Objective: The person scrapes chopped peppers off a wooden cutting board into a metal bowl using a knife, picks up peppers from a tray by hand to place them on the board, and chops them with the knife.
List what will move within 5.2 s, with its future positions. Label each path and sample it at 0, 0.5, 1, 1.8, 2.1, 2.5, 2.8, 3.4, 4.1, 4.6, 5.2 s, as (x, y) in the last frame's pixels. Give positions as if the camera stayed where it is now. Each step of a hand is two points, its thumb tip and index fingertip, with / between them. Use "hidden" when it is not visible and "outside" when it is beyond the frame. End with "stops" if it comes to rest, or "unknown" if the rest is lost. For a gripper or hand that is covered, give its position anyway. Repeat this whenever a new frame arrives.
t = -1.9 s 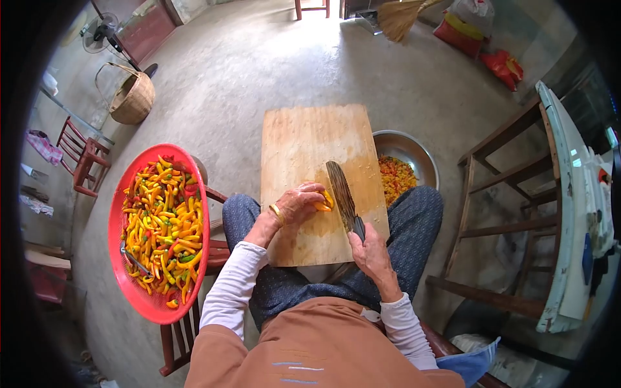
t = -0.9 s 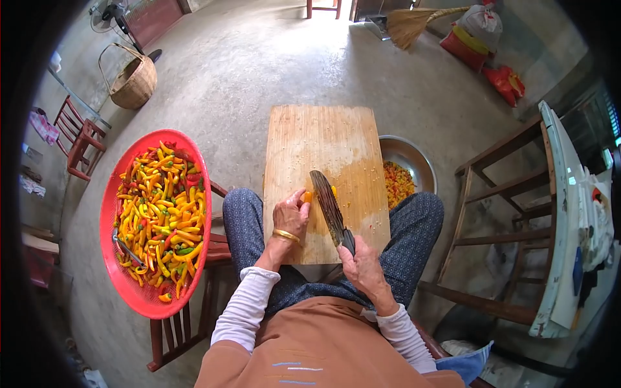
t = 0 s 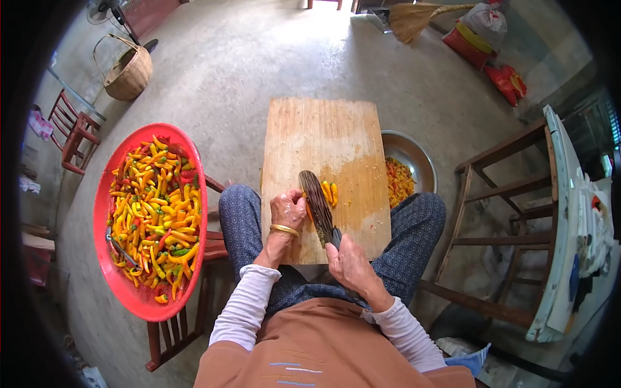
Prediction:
dark cleaver knife: (318, 208) (309, 191) (313, 214) (364, 199) (366, 199) (366, 200) (365, 200) (341, 204) (326, 181) (358, 193) (389, 195)
yellow chili pepper: (322, 192) (322, 192) (322, 192) (322, 192) (322, 192) (322, 192) (321, 190) (319, 194) (319, 190) (320, 188) (316, 180)
left hand: (302, 198)/(303, 195) (299, 198)/(300, 195) (297, 201)/(300, 200) (314, 204)/(305, 185) (306, 208)/(313, 190) (314, 213)/(315, 193) (320, 186)/(316, 177) (317, 185)/(313, 181) (314, 185)/(310, 180) (318, 182)/(313, 181) (320, 185)/(313, 178)
right hand: (328, 247)/(340, 248) (313, 231)/(325, 232) (319, 258)/(332, 257) (365, 239)/(375, 238) (366, 238)/(375, 237) (366, 239)/(375, 238) (365, 239)/(374, 237) (350, 242)/(357, 244) (332, 218)/(342, 220) (366, 238)/(372, 238) (385, 231)/(392, 234)

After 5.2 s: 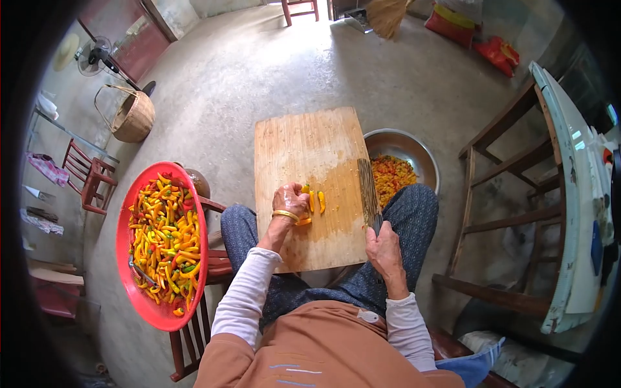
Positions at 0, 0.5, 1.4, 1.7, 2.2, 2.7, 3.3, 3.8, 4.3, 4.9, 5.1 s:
dark cleaver knife: (369, 194) (368, 193) (368, 194) (368, 194) (368, 193) (368, 193) (367, 194) (367, 194) (365, 195) (327, 201) (323, 210)
orange chili pepper: (303, 221) (303, 221) (303, 221) (303, 221) (303, 221) (303, 221) (303, 221) (304, 220) (304, 219) (316, 205) (316, 205)
yellow chili pepper: (305, 191) (297, 204) hidden hidden hidden (296, 207) (301, 208) (303, 212) (306, 213) (319, 202) (318, 202)
yellow chili pepper with green stem: (321, 202) (321, 202) (321, 202) (322, 192) (324, 191) (301, 192) (274, 194) stops
left hand: (307, 194)/(301, 190) (291, 207)/(294, 200) (324, 201)/(309, 186) (322, 196)/(315, 186) (324, 195)/(319, 183) (289, 181)/(290, 175) (295, 204)/(291, 197) (301, 224)/(297, 210) (305, 225)/(302, 213) (317, 213)/(316, 210) (317, 213)/(316, 210)

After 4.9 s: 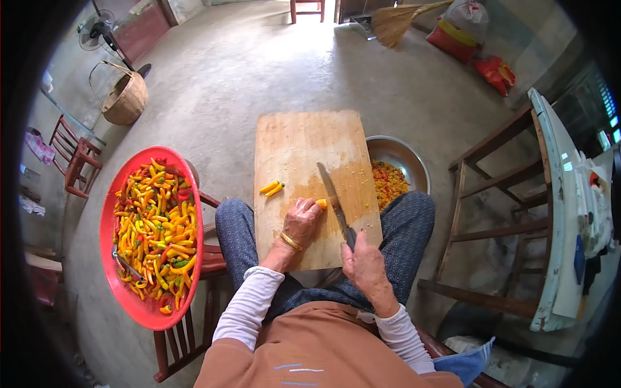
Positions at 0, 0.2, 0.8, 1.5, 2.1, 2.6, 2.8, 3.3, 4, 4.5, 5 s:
dark cleaver knife: (335, 202) (330, 210) (319, 194) (321, 208) (330, 208) (315, 197) (327, 209) (321, 216) (326, 218) (320, 207) (322, 220)
left hand: (321, 213)/(320, 209) (320, 213)/(319, 210) (319, 218)/(320, 210) (320, 218)/(321, 212) (317, 212)/(317, 211) (317, 216)/(319, 213) (314, 218)/(317, 214) (314, 218)/(316, 216) (314, 218)/(314, 218) (310, 223)/(312, 220) (310, 223)/(311, 220)
right hand: (344, 246)/(357, 243) (339, 252)/(352, 248) (328, 234)/(339, 233) (331, 248)/(342, 245) (341, 248)/(353, 246) (324, 236)/(336, 235) (336, 246)/(348, 246) (330, 256)/(342, 255) (338, 257)/(348, 255) (331, 245)/(341, 243) (334, 260)/(345, 258)

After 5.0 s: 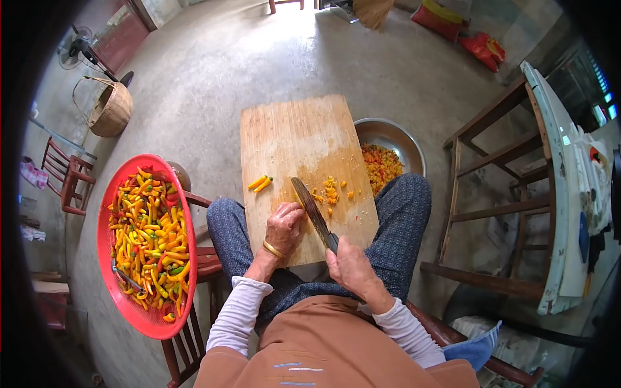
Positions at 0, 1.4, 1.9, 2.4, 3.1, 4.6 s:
dark cleaver knife: (313, 212) (304, 196) (320, 206) (312, 212) (302, 208) (301, 220)
left hand: (301, 215)/(303, 213) (298, 217)/(300, 216) (292, 219)/(290, 204) (296, 216)/(290, 205) (294, 213)/(291, 208) (267, 197)/(263, 187)
right hand: (329, 253)/(341, 250) (313, 236)/(324, 234) (331, 245)/(341, 242) (328, 251)/(339, 247) (318, 243)/(329, 240) (321, 257)/(331, 250)

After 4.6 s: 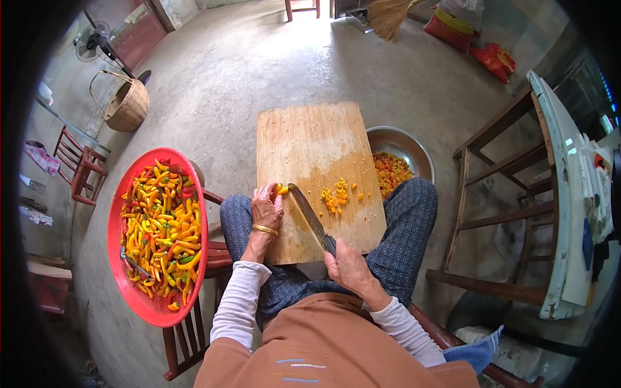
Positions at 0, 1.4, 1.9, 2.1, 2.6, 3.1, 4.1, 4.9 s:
dark cleaver knife: (311, 217) (319, 210) (311, 199) (307, 195) (315, 209) (317, 206) (312, 207) (314, 211)
left hand: (280, 195)/(276, 186) (312, 209)/(311, 205) (311, 211)/(311, 206) (310, 211)/(310, 207) (311, 211)/(309, 208) stops
right hand: (329, 254)/(339, 248) (336, 250)/(346, 245) (327, 235)/(337, 230) (327, 235)/(336, 230) (331, 248)/(342, 243) (332, 242)/(342, 238) (325, 241)/(335, 238) (327, 247)/(338, 245)

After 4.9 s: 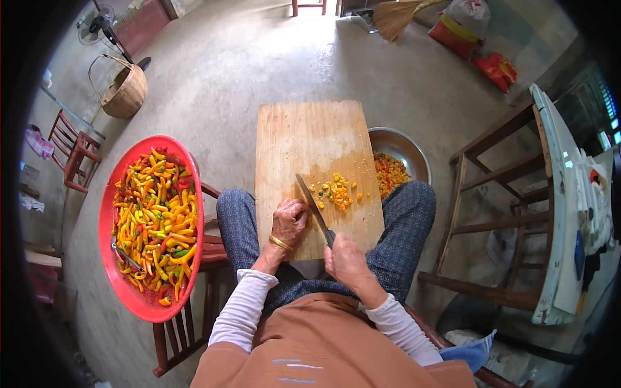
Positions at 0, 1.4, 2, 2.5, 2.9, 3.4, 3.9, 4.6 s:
dark cleaver knife: (314, 209) (321, 207) (302, 190) (312, 214) (301, 193) (310, 216) (303, 203) (303, 205)
right hand: (326, 246)/(337, 244) (333, 247)/(342, 244) (316, 229)/(326, 227) (329, 253)/(339, 250) (316, 233)/(326, 230) (327, 253)/(337, 251) (319, 241)/(328, 238) (317, 243)/(327, 241)

